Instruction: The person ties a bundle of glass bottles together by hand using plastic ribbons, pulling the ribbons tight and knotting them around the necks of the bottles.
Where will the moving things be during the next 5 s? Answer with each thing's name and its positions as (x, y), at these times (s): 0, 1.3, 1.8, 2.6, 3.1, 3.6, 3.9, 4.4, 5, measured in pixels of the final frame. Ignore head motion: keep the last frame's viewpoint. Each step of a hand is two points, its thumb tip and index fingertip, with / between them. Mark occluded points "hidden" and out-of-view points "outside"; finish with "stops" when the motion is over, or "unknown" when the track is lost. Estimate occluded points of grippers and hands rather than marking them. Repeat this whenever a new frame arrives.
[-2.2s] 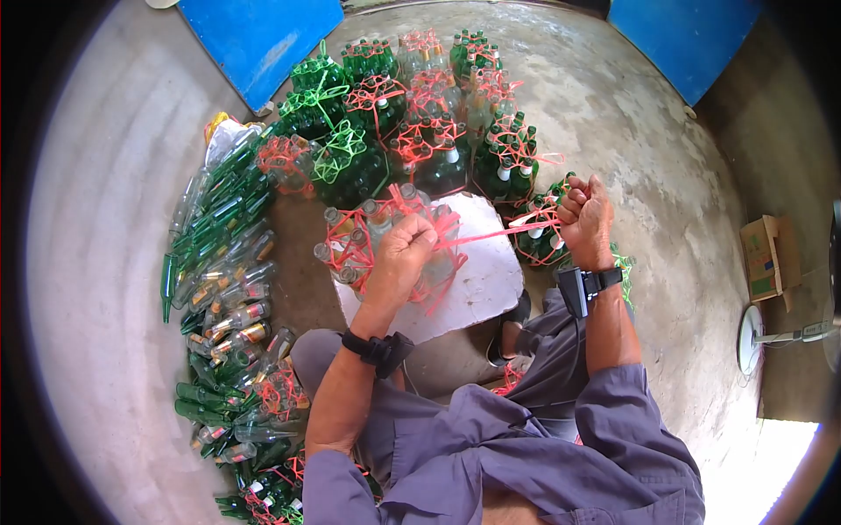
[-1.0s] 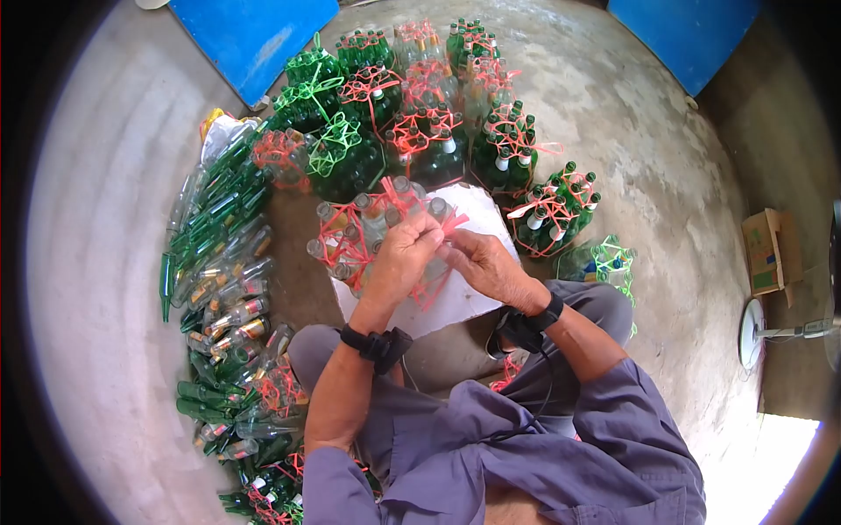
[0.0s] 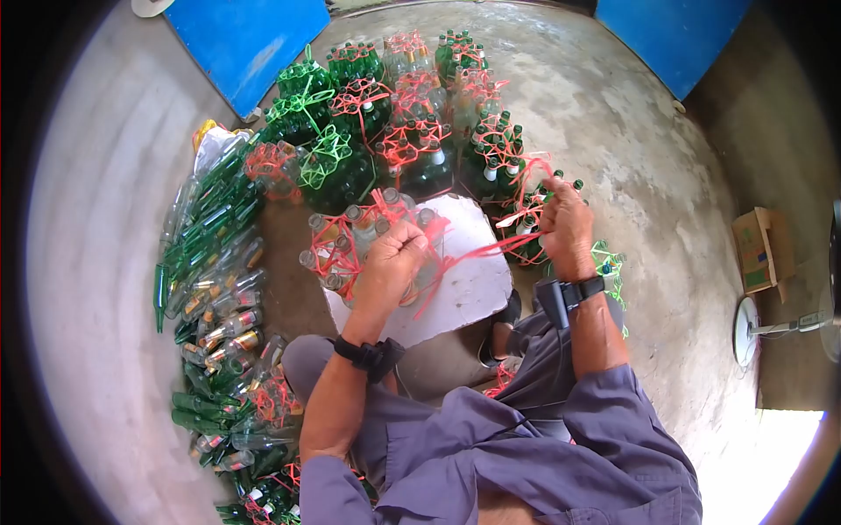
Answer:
red plastic ribbon: (484, 249) (457, 255) (460, 249) (455, 247) (451, 245) (450, 245) (450, 249) (437, 250) (427, 258)
left hand: (424, 240)/(425, 248) (443, 258)/(445, 249) (444, 258)/(445, 252) (442, 254)/(445, 254) (438, 244)/(439, 242) (441, 247)/(445, 243) (439, 247)/(443, 235) (412, 251)/(418, 238) (383, 257)/(372, 226)
right hand: (556, 180)/(544, 181) (460, 262)/(454, 266) (459, 236)/(452, 244) (464, 234)/(454, 236) (459, 252)/(452, 249) (444, 248)/(433, 233) (449, 236)/(445, 238) (449, 237)/(451, 243) (445, 253)/(455, 256)

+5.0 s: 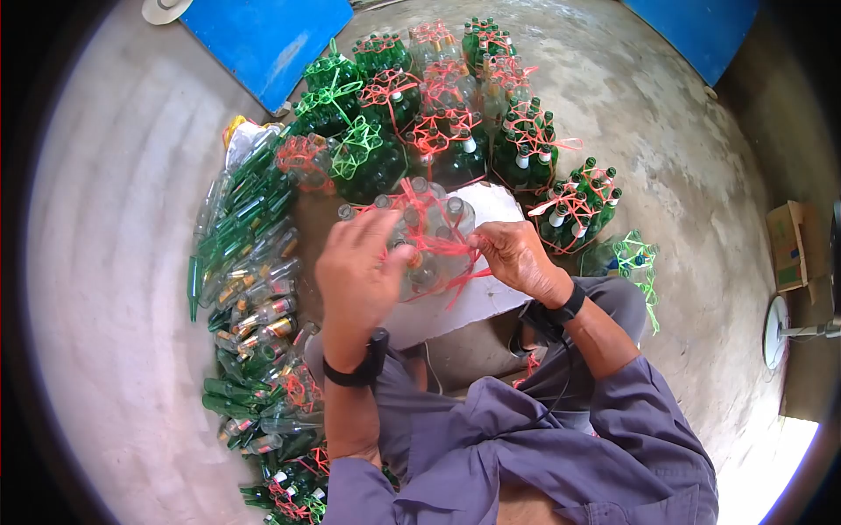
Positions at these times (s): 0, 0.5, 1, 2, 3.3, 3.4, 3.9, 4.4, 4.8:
red plastic ribbon: (453, 247) (466, 251) (462, 248) (464, 252) (469, 257) (468, 260) (456, 266) stops
left hand: (407, 246)/(396, 215) (450, 256)/(456, 247) (444, 250)/(443, 244) (463, 238)/(463, 238) (460, 255)/(462, 246) (454, 255)/(456, 246) (444, 255)/(449, 256) stops
right hand: (471, 242)/(483, 245) (468, 248)/(475, 249) (466, 242)/(481, 248) (462, 241)/(455, 217) (457, 223)/(464, 235) (457, 227)/(467, 229) (467, 266)/(451, 245) (463, 269)/(435, 249) (462, 268)/(444, 251)

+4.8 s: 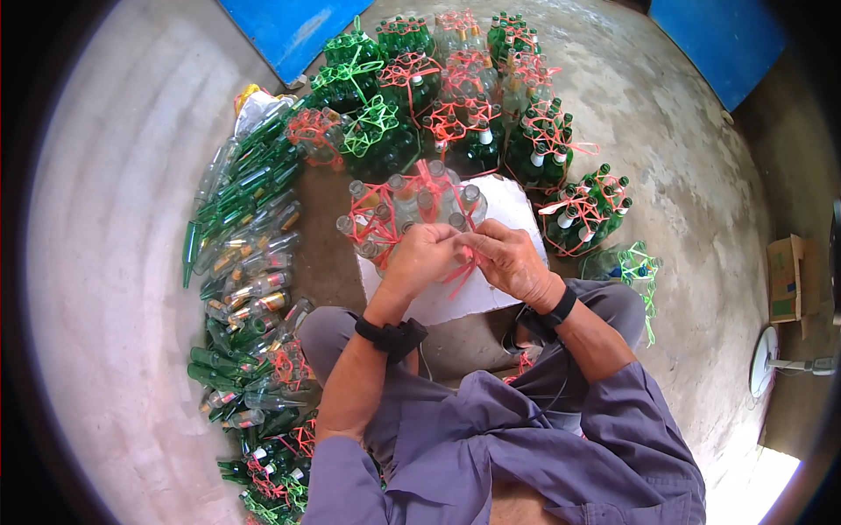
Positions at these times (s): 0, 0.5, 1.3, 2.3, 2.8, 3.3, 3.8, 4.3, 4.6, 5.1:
left hand: (456, 242)/(466, 246) (451, 236)/(453, 231) (449, 245)/(455, 252) (459, 253)/(466, 255) (449, 252)/(454, 257) (449, 252)/(452, 260) (449, 253)/(449, 262) (445, 248)/(446, 256) (446, 247)/(447, 258) (448, 258)/(450, 258)
right hand: (473, 257)/(459, 237) (471, 245)/(474, 236) (468, 260)/(465, 258) (458, 243)/(455, 249) (457, 258)/(451, 256) (457, 264)/(459, 265) (458, 264)/(459, 268) (462, 262)/(462, 260) stops

